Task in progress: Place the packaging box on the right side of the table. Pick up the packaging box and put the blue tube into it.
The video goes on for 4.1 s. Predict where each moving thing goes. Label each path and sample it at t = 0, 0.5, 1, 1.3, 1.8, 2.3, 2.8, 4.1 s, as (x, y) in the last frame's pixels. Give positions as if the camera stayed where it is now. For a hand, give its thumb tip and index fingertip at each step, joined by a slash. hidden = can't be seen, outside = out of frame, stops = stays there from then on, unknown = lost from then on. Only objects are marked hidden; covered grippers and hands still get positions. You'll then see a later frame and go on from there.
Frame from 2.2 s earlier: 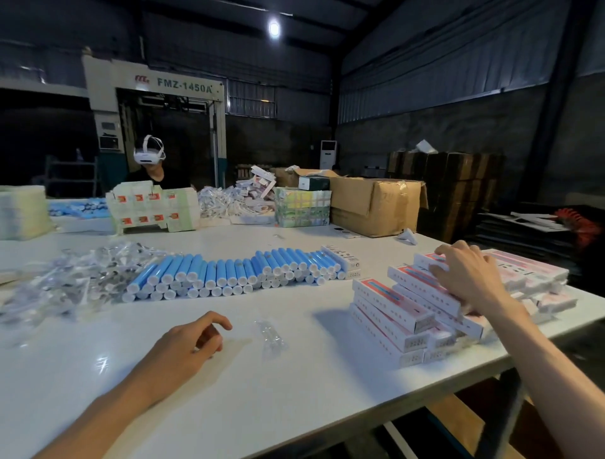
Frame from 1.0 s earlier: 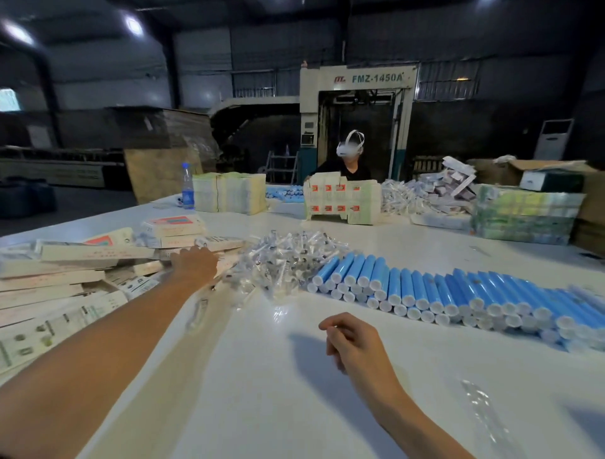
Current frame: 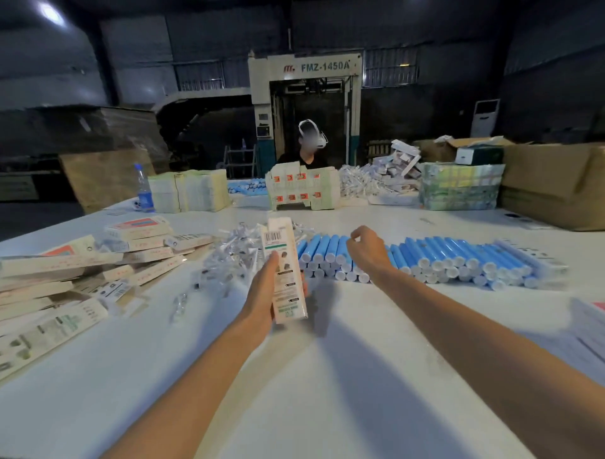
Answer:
white and pink packaging box: (285, 272) (292, 277) (305, 285) (311, 290) (299, 290) (214, 288) (216, 284) (327, 299)
blue tube: hidden (348, 252) (370, 205) (346, 190) (318, 225) hidden hidden hidden
small clear-wrapped nozzle: hidden hidden hidden hidden hidden hidden (249, 256) (338, 235)
left hand: (281, 256)/(295, 265) (299, 271)/(296, 265) (316, 281)/(309, 264) (324, 285)/(314, 267) (313, 283)/(305, 268) (220, 278)/(219, 271) (228, 276)/(225, 267) (340, 284)/(333, 270)
right hand: (354, 241)/(353, 236) (345, 247)/(349, 242) (369, 196)/(366, 194) (343, 189)/(381, 144) (315, 232)/(315, 215) (285, 270)/(262, 255) (259, 272)/(246, 263) (345, 236)/(340, 228)

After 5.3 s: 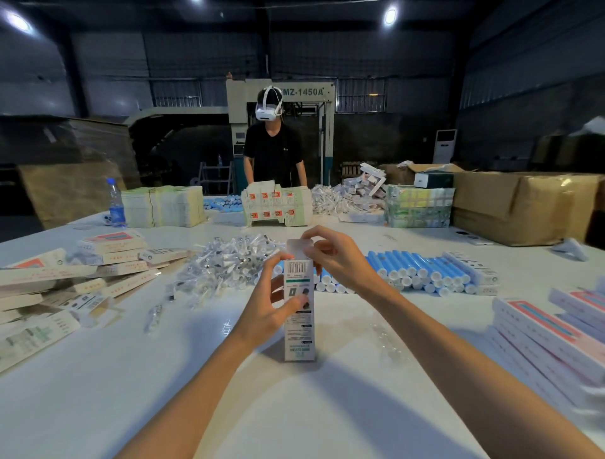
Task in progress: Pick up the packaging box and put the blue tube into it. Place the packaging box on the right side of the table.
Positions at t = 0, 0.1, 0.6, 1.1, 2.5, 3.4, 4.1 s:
white and pink packaging box: (300, 305) (299, 307) (294, 310) (292, 314) (329, 321) (505, 370) (465, 341)
left hand: (306, 296)/(290, 256) (307, 295)/(293, 255) (304, 293)/(288, 253) (306, 293)/(282, 255) (304, 298)/(291, 268) (301, 335)/(309, 339) (246, 312)/(259, 307)
right hand: (308, 247)/(306, 245) (310, 250)/(309, 251) (301, 254)/(301, 258) (302, 254)/(298, 257) (327, 301)/(321, 287) (484, 362)/(488, 346) (269, 295)/(263, 294)

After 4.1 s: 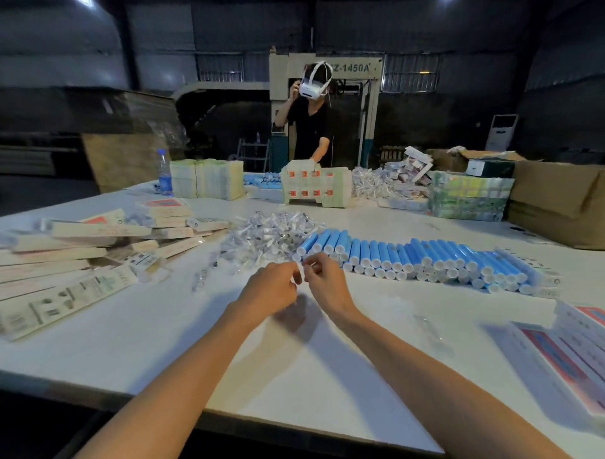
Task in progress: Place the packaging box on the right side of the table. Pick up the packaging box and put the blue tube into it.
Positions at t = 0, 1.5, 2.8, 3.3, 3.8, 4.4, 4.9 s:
white and pink packaging box: (142, 263) (236, 234) (310, 272) (311, 277) (281, 262) (239, 266) (297, 272)
blue tube: hidden hidden (372, 202) (328, 207) hidden hidden hidden
left hand: (285, 284)/(298, 281) (255, 224)/(242, 220) (322, 256)/(318, 247) (326, 256)/(319, 247) (292, 245)/(289, 236) (245, 248)/(243, 241) (307, 256)/(303, 246)
right hand: (310, 271)/(303, 269) (296, 280)/(285, 273) (370, 209)/(396, 181) (321, 217)/(334, 170) (316, 232)/(308, 228) (256, 276)/(252, 273) (355, 197)/(363, 188)

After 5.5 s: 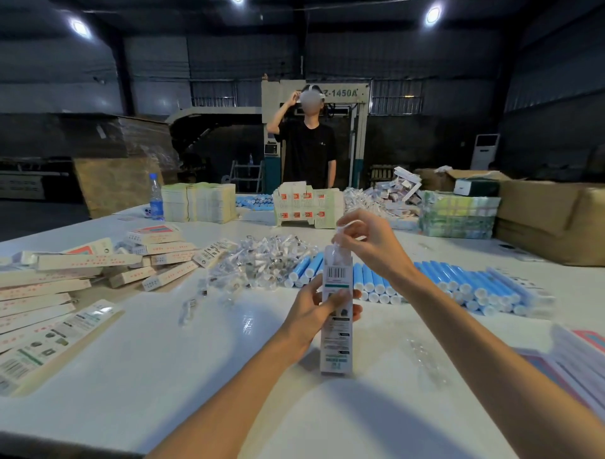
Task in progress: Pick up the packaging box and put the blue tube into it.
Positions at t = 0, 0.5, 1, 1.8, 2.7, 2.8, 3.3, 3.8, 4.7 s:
white and pink packaging box: (337, 310) (341, 312) (349, 317) (345, 329) (345, 329) (344, 330) (340, 330) (339, 334) (570, 380)
left hand: (350, 289)/(344, 278) (346, 289)/(343, 279) (348, 289)/(336, 266) (353, 295)/(342, 268) (351, 296)/(330, 263) (352, 296)/(331, 260) (345, 294)/(334, 269) (343, 292)/(332, 272) (356, 329)/(357, 301)
right hand: (335, 234)/(337, 225) (355, 258)/(349, 246) (347, 277)/(341, 271) (350, 262)/(352, 265) (345, 262)/(340, 264) (345, 264)/(340, 265) (346, 284)/(340, 268) (344, 287)/(338, 271) (519, 350)/(532, 337)

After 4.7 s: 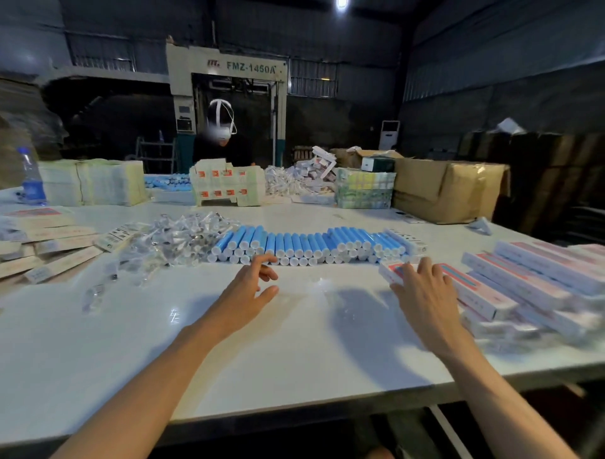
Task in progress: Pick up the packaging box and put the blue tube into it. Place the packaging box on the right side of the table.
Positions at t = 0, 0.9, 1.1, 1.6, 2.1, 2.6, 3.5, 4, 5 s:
white and pink packaging box: (416, 287) (399, 283) stops
white and pink packaging box: (63, 264) (63, 264) (63, 264) (63, 264) (79, 251) (134, 251) (191, 250) (203, 257) (226, 263)
blue tube: hidden hidden hidden hidden hidden hidden (257, 235) (262, 222) (242, 203)
left hand: (275, 287)/(275, 261) (240, 271)/(245, 263) (229, 274)/(231, 267) (119, 251)/(110, 241) (61, 259)/(63, 244) (136, 251)/(110, 264) (194, 239)/(192, 253) (206, 250)/(211, 248) (238, 253)/(237, 249)
right hand: (397, 282)/(406, 272) (263, 263)/(255, 260) (240, 273)/(232, 271) (241, 284)/(229, 279) (235, 284)/(222, 280) (238, 281)/(226, 278) (254, 229)/(261, 230) (260, 222)/(266, 226) (232, 207)/(243, 176)

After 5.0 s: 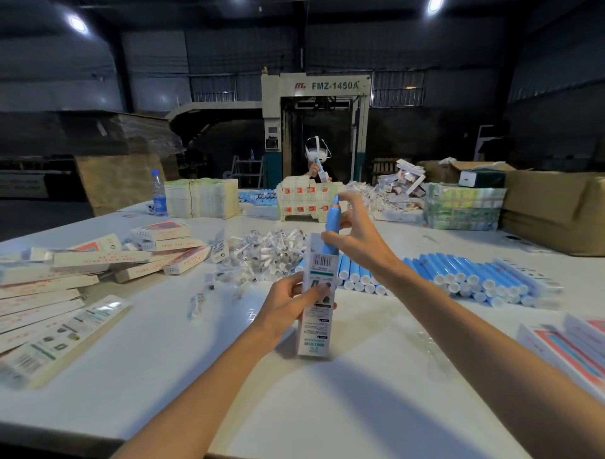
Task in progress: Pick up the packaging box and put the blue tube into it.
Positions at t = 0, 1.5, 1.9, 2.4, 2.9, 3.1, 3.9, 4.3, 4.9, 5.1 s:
white and pink packaging box: (319, 297) (262, 279) (278, 283) (309, 295) (315, 297) (315, 300) stops
small clear-wrapped nozzle: hidden hidden (302, 259) (364, 224) (317, 234) (313, 245) hidden hidden hidden hidden
left hand: (327, 281)/(324, 275) (266, 266)/(263, 265) (285, 271)/(285, 260) (320, 282)/(317, 273) (326, 284)/(321, 273) (324, 285)/(320, 273) (326, 281)/(309, 251) (324, 284)/(309, 254) (327, 282)/(311, 248) (326, 283)/(309, 248)
right hand: (322, 232)/(334, 200) (266, 275)/(260, 269) (301, 265)/(296, 268) (370, 211)/(377, 203) (310, 228)/(318, 220) (311, 240)/(312, 241) (323, 274)/(322, 255) (325, 241)/(327, 235) (324, 248)/(325, 253) (323, 251)/(321, 252)

